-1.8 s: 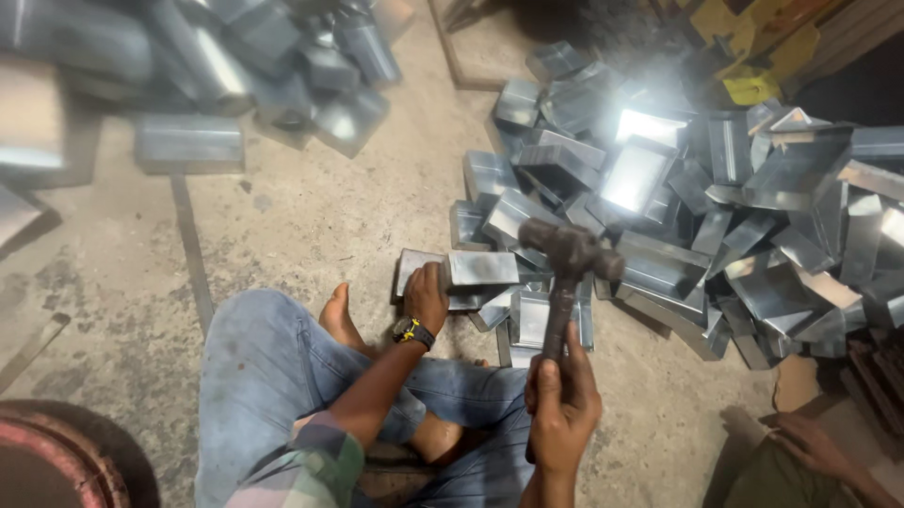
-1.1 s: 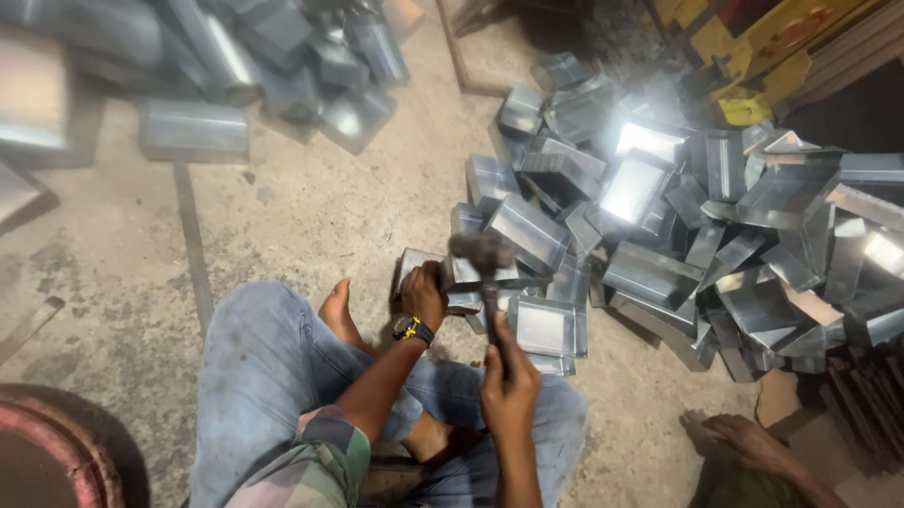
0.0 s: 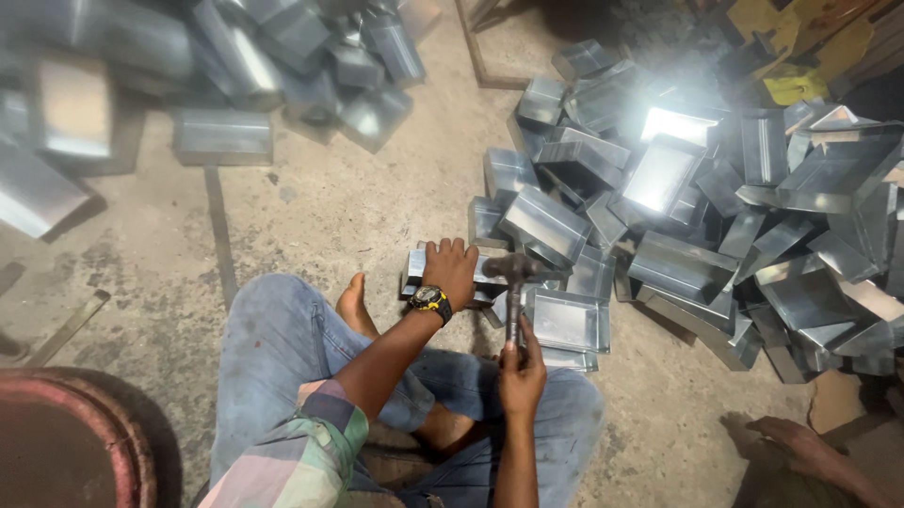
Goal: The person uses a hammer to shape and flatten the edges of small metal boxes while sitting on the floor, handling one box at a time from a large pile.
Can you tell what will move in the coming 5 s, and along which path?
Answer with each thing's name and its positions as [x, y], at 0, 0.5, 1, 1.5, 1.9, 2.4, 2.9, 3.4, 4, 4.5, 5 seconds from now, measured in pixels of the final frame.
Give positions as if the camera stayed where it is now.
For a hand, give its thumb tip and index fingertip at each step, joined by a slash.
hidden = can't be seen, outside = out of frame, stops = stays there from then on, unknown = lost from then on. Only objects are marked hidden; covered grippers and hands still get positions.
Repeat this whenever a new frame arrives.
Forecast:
ball-peen hammer: [514, 298] [667, 313] [510, 262] [475, 283] [475, 289] [498, 309] [546, 325] [526, 329] [524, 336] [512, 343] [518, 329]
sheet metal box: [452, 271] [490, 273] [498, 273] [500, 272] [498, 274] [495, 269] [438, 232] hidden hidden hidden hidden
steel anvil block: [445, 289] [445, 289] [445, 289] [445, 289] [445, 289] [445, 289] [445, 289] [445, 289] [469, 283] [460, 284] [470, 288]
left hand: [465, 273]/[469, 257] [441, 282]/[437, 253] [449, 279]/[443, 252] [442, 272]/[442, 252] [442, 274]/[440, 252] [445, 285]/[438, 264] [423, 260]/[424, 263] [372, 173]/[374, 180] [440, 259]/[428, 252] [432, 263]/[422, 255] [525, 253]/[534, 225]
right hand: [510, 342]/[525, 318] [579, 342]/[636, 331] [517, 324]/[530, 291] [486, 330]/[491, 297] [474, 339]/[488, 312] [494, 357]/[512, 332] [529, 364]/[548, 349] [512, 356]/[530, 341] [508, 365]/[526, 351] [501, 372]/[516, 357] [512, 369]/[524, 351]

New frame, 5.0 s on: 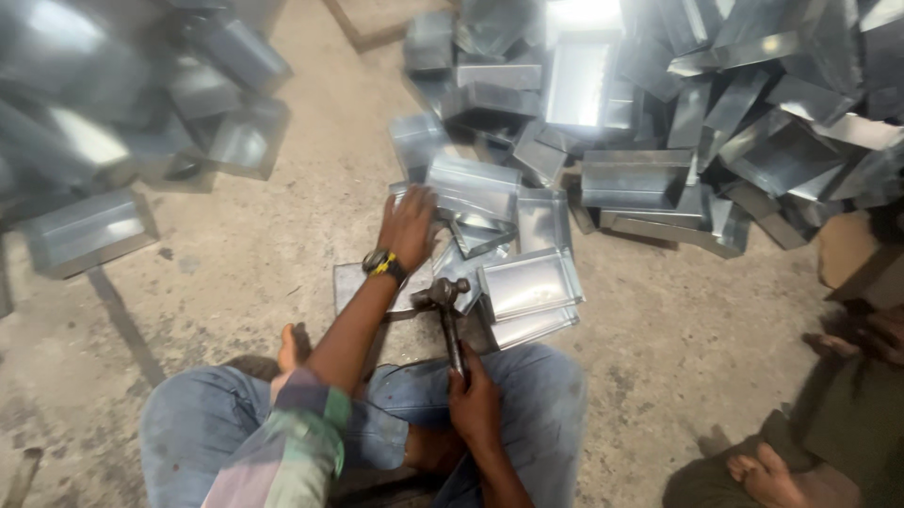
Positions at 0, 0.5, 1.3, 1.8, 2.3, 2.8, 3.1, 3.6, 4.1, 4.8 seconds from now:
ball-peen hammer: [448, 322] [466, 341] [456, 298] [453, 293] [450, 285] [467, 285] [454, 267] [471, 283] [501, 306] [473, 274]
sheet metal box: [473, 189] [405, 227] [391, 245] [397, 248] [389, 243] [386, 275] [392, 268] [374, 254] [391, 239] [392, 278]
left hand: [434, 230]/[431, 195] [381, 268]/[386, 265] [393, 243]/[364, 202] [392, 244]/[370, 201] [386, 252]/[362, 205] [380, 292]/[361, 238] [379, 278]/[371, 249] [387, 267]/[363, 229] [397, 253]/[385, 200] [398, 300]/[388, 243]
right hand: [453, 370]/[463, 342] [455, 366]/[465, 350] [447, 337]/[444, 326] [448, 316]/[455, 310] [445, 307]/[451, 309] [437, 307]/[442, 289] [453, 312]/[456, 304] [465, 322]/[465, 316] [463, 332]/[475, 311] [448, 315]/[462, 291]

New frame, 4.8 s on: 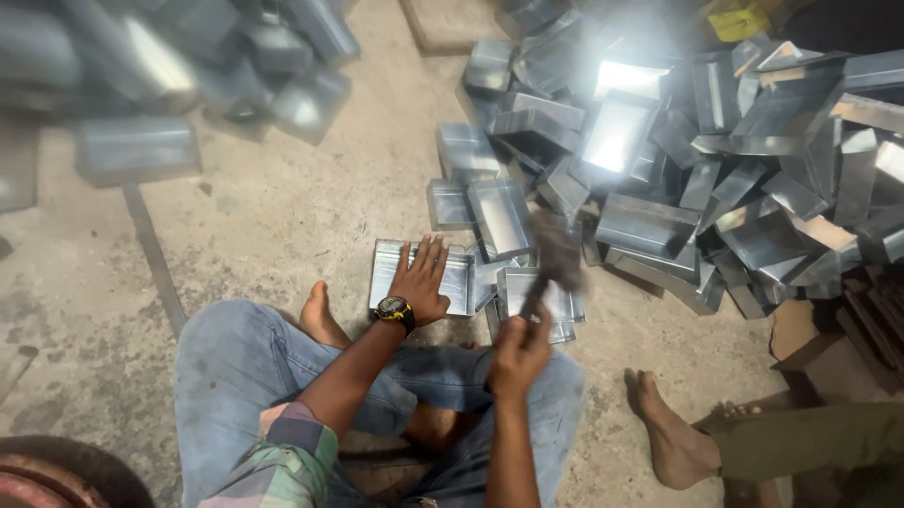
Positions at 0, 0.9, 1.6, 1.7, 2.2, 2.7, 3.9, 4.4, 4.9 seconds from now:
ball-peen hammer: [540, 285] [569, 308] [492, 293] [509, 299] [495, 299] [441, 273] [428, 291] [414, 290] [465, 282]
sheet metal box: [422, 279] [428, 271] [425, 267] [425, 273] [436, 270] [440, 262] stops
left hand: [439, 299]/[441, 245] [438, 283]/[436, 258] [432, 277]/[434, 253] [429, 278]/[433, 247] [384, 275]/[379, 243] [391, 276]/[379, 247] [388, 274]/[384, 247] [389, 276]/[381, 248] [395, 276]/[381, 248]
right hand: [512, 316]/[524, 298] [536, 344]/[536, 326] [497, 322]/[484, 324] [509, 326]/[495, 325] [477, 323]/[481, 317] [438, 316]/[444, 302] [434, 333]/[444, 296] [429, 328]/[438, 294] [461, 328]/[480, 293]

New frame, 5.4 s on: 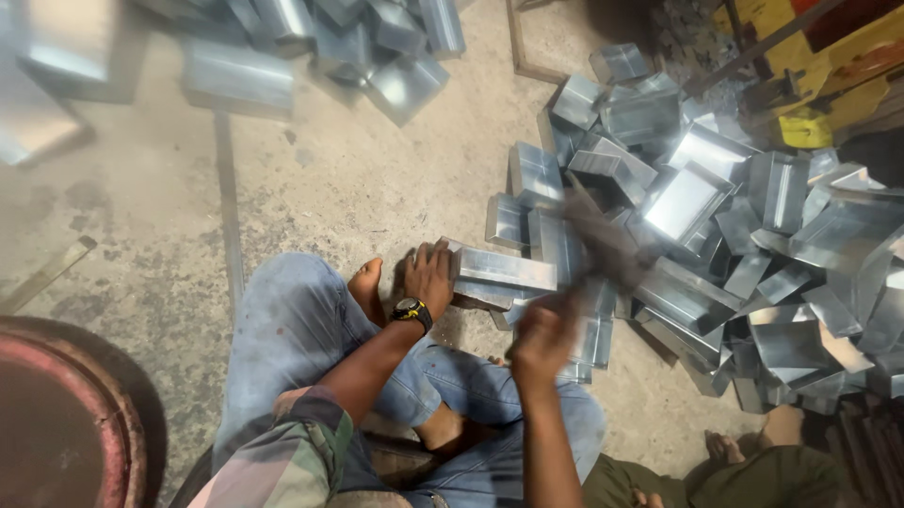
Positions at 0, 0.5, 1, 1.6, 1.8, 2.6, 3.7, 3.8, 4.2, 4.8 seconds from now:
ball-peen hammer: [586, 275] [488, 289] [534, 303] [584, 330] [599, 336] [614, 313] [555, 314] [577, 327] [561, 341] [571, 362]
sheet metal box: [501, 278] [502, 277] [501, 266] [461, 262] [472, 270] [526, 273] [477, 271] [482, 276] [477, 283] outside
left hand: [449, 274]/[446, 251] [445, 271]/[446, 245] [445, 270]/[436, 244] [508, 291]/[504, 259] [494, 290]/[504, 257] [497, 285]/[497, 256] [503, 274]/[508, 262] [499, 276]/[508, 258] [428, 274]/[418, 269] [356, 32]/[358, 50]
right hand: [542, 296]/[553, 274] [490, 332]/[507, 301] [518, 350]/[541, 328] [562, 368]/[586, 349] [574, 377]/[602, 356] [593, 361]/[621, 332] [542, 351]/[565, 331] [553, 362]/[576, 343] [543, 367]/[565, 352] [552, 386]/[569, 374]

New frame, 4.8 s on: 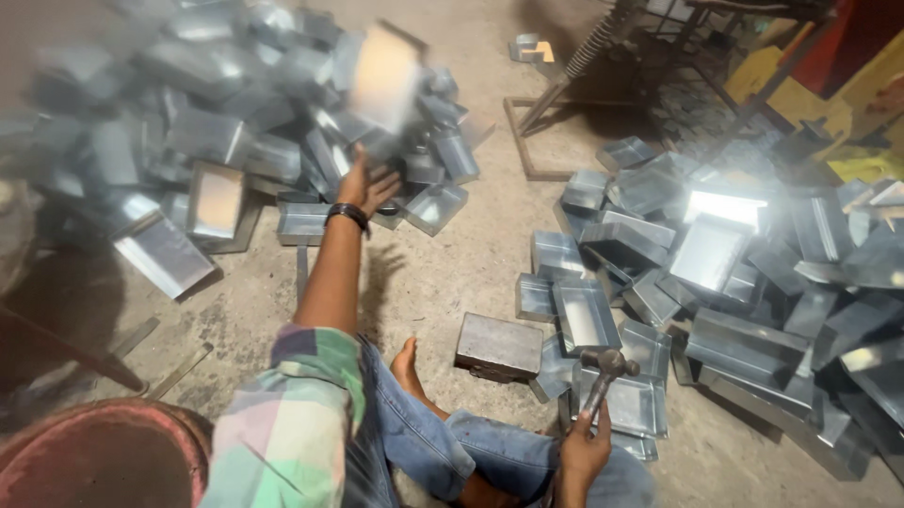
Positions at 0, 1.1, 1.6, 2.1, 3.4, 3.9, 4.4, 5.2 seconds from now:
ball-peen hammer: [597, 388] [614, 382] [608, 383] [582, 341] [580, 340] [558, 335] [572, 361] [578, 345]
sheet metal box: [586, 316] [583, 309] [499, 327] [506, 316] [506, 318] [502, 331] [503, 339] [525, 332]
left hand: [362, 156]/[371, 169] [564, 336]/[567, 336] [554, 351]/[546, 346] [519, 318]/[508, 280] [510, 330]/[511, 284] [509, 339]/[512, 291] [511, 324]/[511, 300] [514, 342]/[538, 302]
right hand: [582, 413]/[601, 402] [603, 402]/[611, 399] [597, 399]/[606, 393] [567, 380]/[589, 359] [563, 380]/[584, 360] [547, 369]/[563, 348] [561, 389]/[578, 371] [561, 384]/[582, 369]

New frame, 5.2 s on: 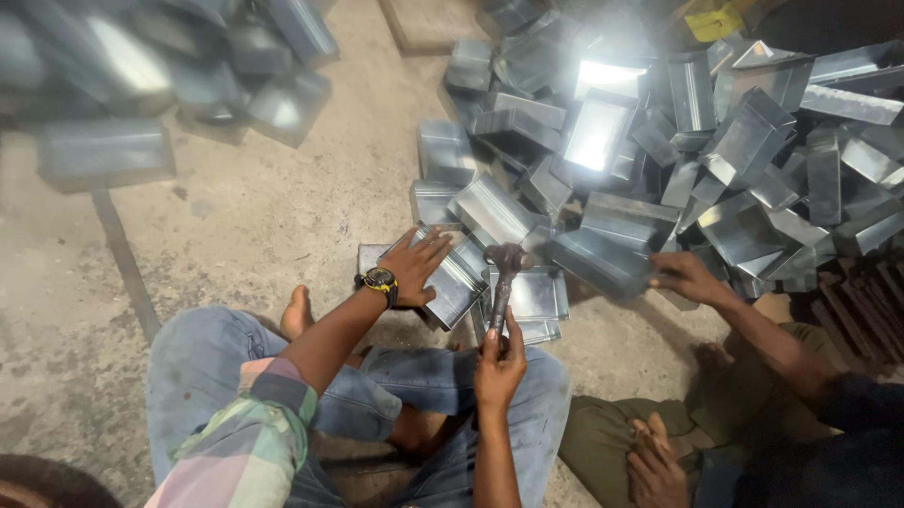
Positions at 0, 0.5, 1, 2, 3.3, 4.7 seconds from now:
ball-peen hammer: [501, 288] [560, 300] [488, 309] [486, 300] [557, 301] [483, 293]
sheet metal box: [441, 275] [416, 250] [414, 256] [419, 267] [404, 268] [403, 271]
left hand: [432, 291]/[451, 242] [426, 261]/[410, 208] [425, 260]/[408, 206] [429, 276]/[411, 223] [418, 276]/[413, 254] [419, 270]/[413, 248]
right hand: [490, 333]/[508, 312] [529, 358]/[558, 330] [491, 343]/[502, 321] [481, 330]/[494, 307] [531, 344]/[556, 317] [482, 328]/[493, 308]

